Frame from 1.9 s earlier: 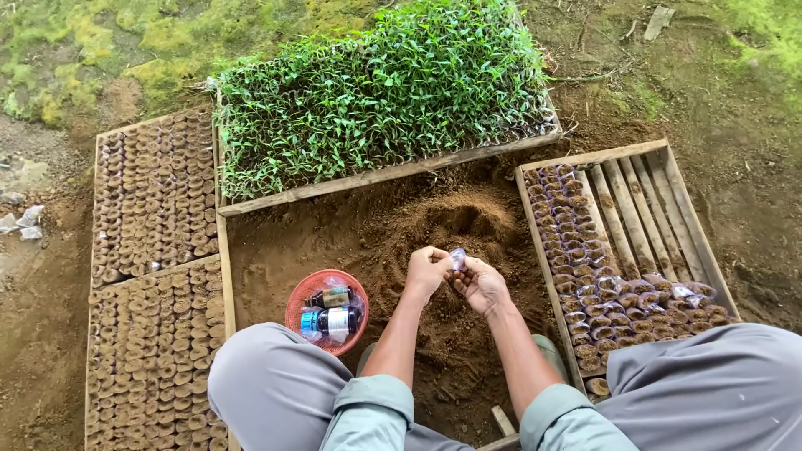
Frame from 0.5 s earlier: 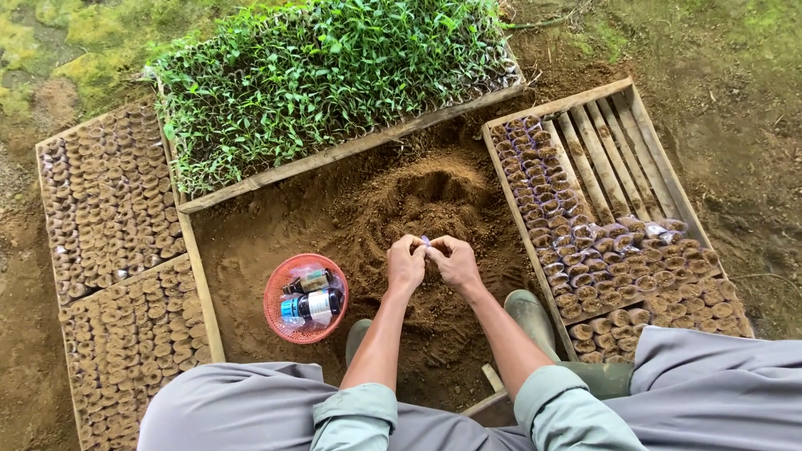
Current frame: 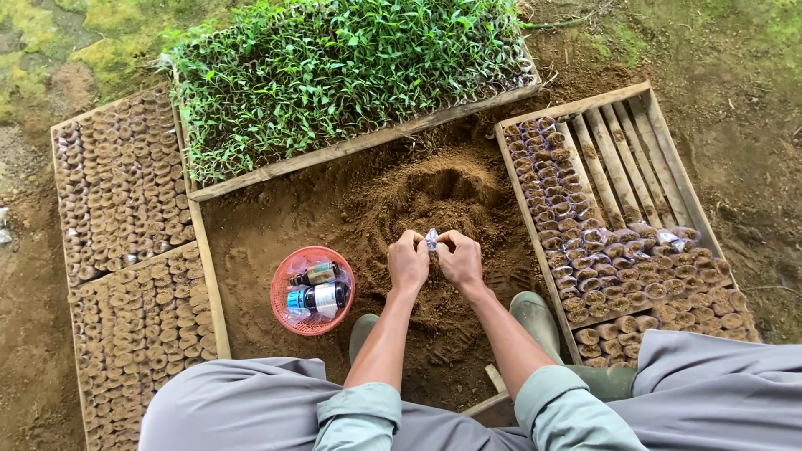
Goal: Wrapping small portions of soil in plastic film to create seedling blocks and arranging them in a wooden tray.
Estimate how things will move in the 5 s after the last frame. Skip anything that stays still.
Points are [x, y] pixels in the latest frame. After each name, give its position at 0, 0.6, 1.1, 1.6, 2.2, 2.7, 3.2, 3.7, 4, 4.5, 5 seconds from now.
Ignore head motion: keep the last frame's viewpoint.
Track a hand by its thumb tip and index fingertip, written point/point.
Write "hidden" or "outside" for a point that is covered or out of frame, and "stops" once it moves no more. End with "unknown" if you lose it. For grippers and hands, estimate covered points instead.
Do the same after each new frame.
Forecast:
left hand: [426, 246]/[427, 248] [411, 244]/[412, 245] [412, 238]/[414, 240] [417, 238]/[421, 241] [419, 239]/[421, 240] [419, 239]/[421, 240] [420, 235]/[422, 238] [419, 236]/[422, 239] [417, 237]/[421, 239] [419, 237]/[418, 239] [411, 233]/[414, 242]
right hand: [439, 248]/[432, 244] [445, 243]/[444, 237] [429, 239]/[428, 232] [419, 243]/[418, 241] [434, 240]/[431, 240] [433, 233]/[431, 231] [427, 230]/[424, 223] [431, 233]/[430, 229] [423, 241]/[421, 237] [424, 237]/[421, 233] [434, 231]/[438, 232]

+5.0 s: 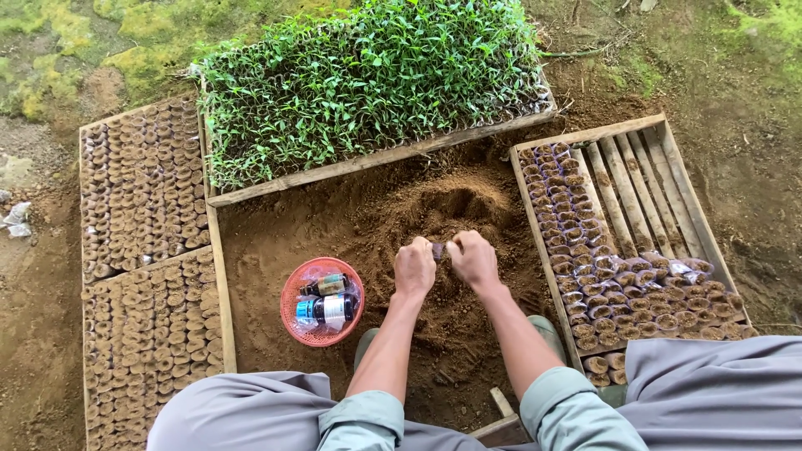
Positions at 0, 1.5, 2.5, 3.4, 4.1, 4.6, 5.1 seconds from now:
small clear plastic seedling bag: [437, 251] [435, 254] [428, 251] [420, 254] stops
left hand: [428, 245]/[430, 254] [429, 249]/[433, 255] [417, 246]/[422, 239] [406, 250]/[416, 243] stops
right hand: [450, 244]/[453, 245] [441, 249]/[438, 240] [435, 247]/[436, 245] [442, 258]/[443, 252] [424, 250]/[410, 246] [443, 284]/[454, 271] [430, 245]/[427, 239]

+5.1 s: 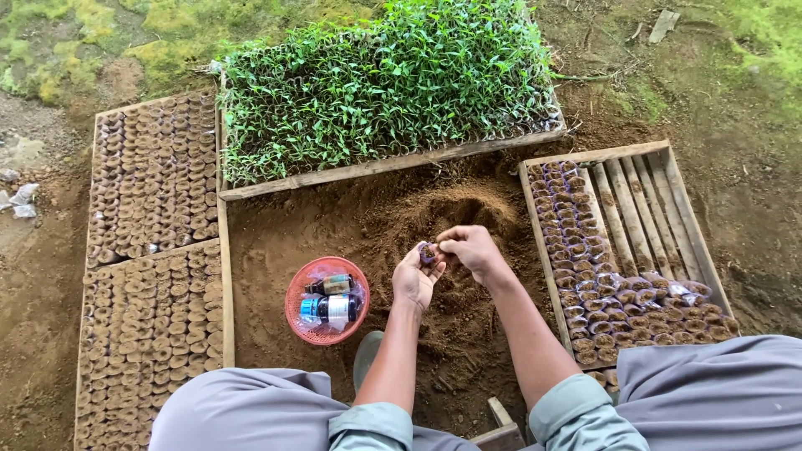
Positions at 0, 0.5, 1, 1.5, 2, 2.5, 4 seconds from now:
right hand: [443, 245]/[439, 239] [442, 248]/[424, 244] [439, 271]/[459, 267] [445, 255]/[443, 251] [429, 247]/[416, 244] [435, 255]/[429, 246] [437, 288]/[447, 276]

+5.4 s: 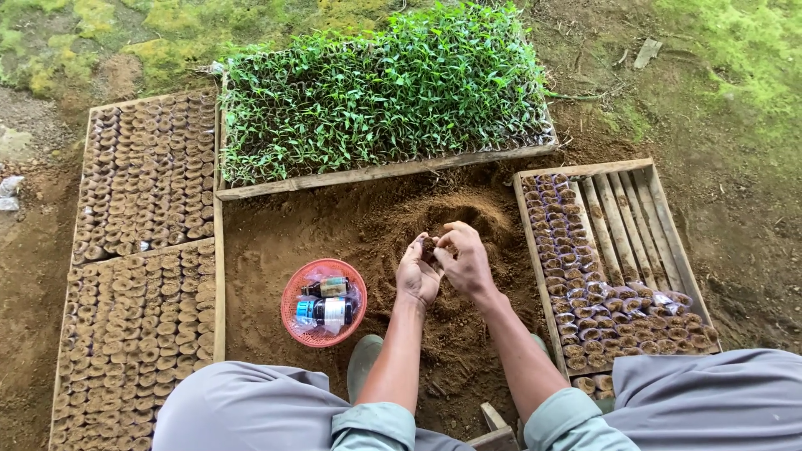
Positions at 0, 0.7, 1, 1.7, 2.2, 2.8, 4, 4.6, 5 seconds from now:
small clear plastic seedling bag: [429, 248] [438, 246] [438, 247] [442, 245] [444, 245] [447, 245] [443, 251] [435, 252] [436, 254]
left hand: [417, 238]/[422, 232] [427, 240]/[431, 232] [426, 240]/[431, 232] [430, 242]/[436, 235] [432, 241]/[436, 233] [434, 240]/[440, 234] [425, 238]/[439, 230] [421, 244]/[431, 236] [421, 245]/[430, 236]
right hand: [437, 252]/[439, 250] [438, 259]/[442, 255] [438, 263]/[443, 253] [441, 261]/[447, 258] [444, 261]/[447, 256] [445, 262]/[451, 259] [449, 249]/[455, 251] [452, 298]/[451, 292] [456, 255]/[456, 249]

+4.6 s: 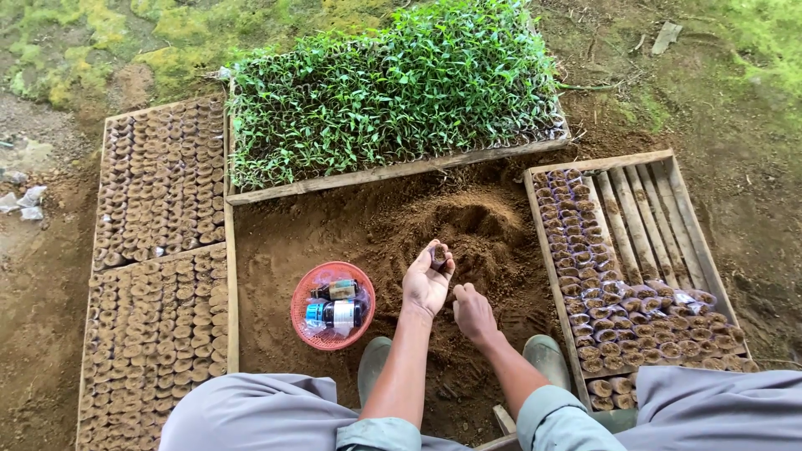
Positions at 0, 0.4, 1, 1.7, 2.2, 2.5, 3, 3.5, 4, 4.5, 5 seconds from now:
small clear plastic seedling bag: [439, 257] [440, 259] [442, 262] [447, 264] [459, 267] [482, 275] [520, 270] [565, 264] [640, 256] [695, 262] [667, 268]
left hand: [425, 248]/[434, 240] [425, 249]/[434, 240] [431, 249]/[437, 242] [427, 248]/[446, 242] [439, 253]/[454, 244] [473, 268]/[470, 243] [529, 278]/[523, 263] [555, 270]/[557, 251] [624, 265]/[625, 245] [621, 266]/[630, 249] [623, 262]/[647, 248]
right hand: [458, 301]/[457, 296] [460, 260]/[460, 254] [456, 249]/[455, 238] [478, 259]/[472, 266] [462, 278]/[461, 277] [486, 274]/[485, 280] [523, 271]/[525, 259] [562, 265]/[558, 262] [621, 261]/[618, 255] [677, 269]/[676, 265] [641, 276]/[637, 271]

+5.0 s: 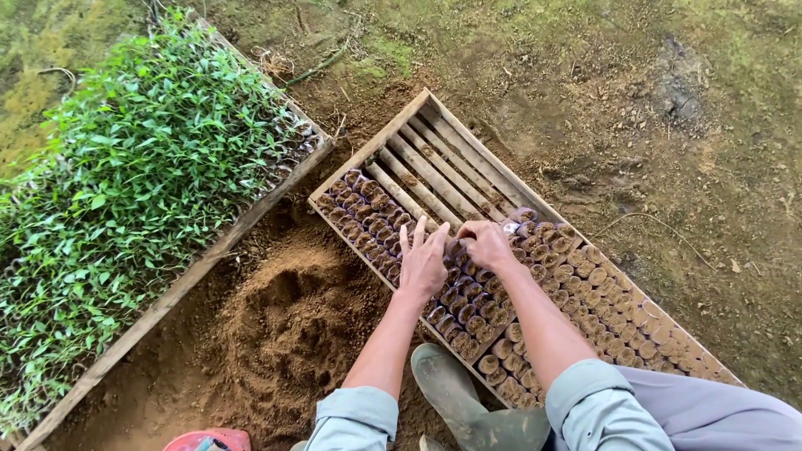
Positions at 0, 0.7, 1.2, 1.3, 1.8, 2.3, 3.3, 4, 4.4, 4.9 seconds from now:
left hand: [431, 256]/[445, 226] [435, 264]/[445, 235] [434, 264]/[445, 238] [436, 263]/[446, 237] [437, 267]/[446, 239] [422, 260]/[430, 227] [269, 403]/[277, 418] outside/[287, 449] outside outside
right hand: [460, 246]/[456, 243] [458, 241]/[454, 241] [458, 245]/[455, 245] [458, 244]/[455, 244] [462, 236]/[458, 236] [464, 249]/[447, 248] [312, 369]/[317, 363] outside/[222, 445] outside outside

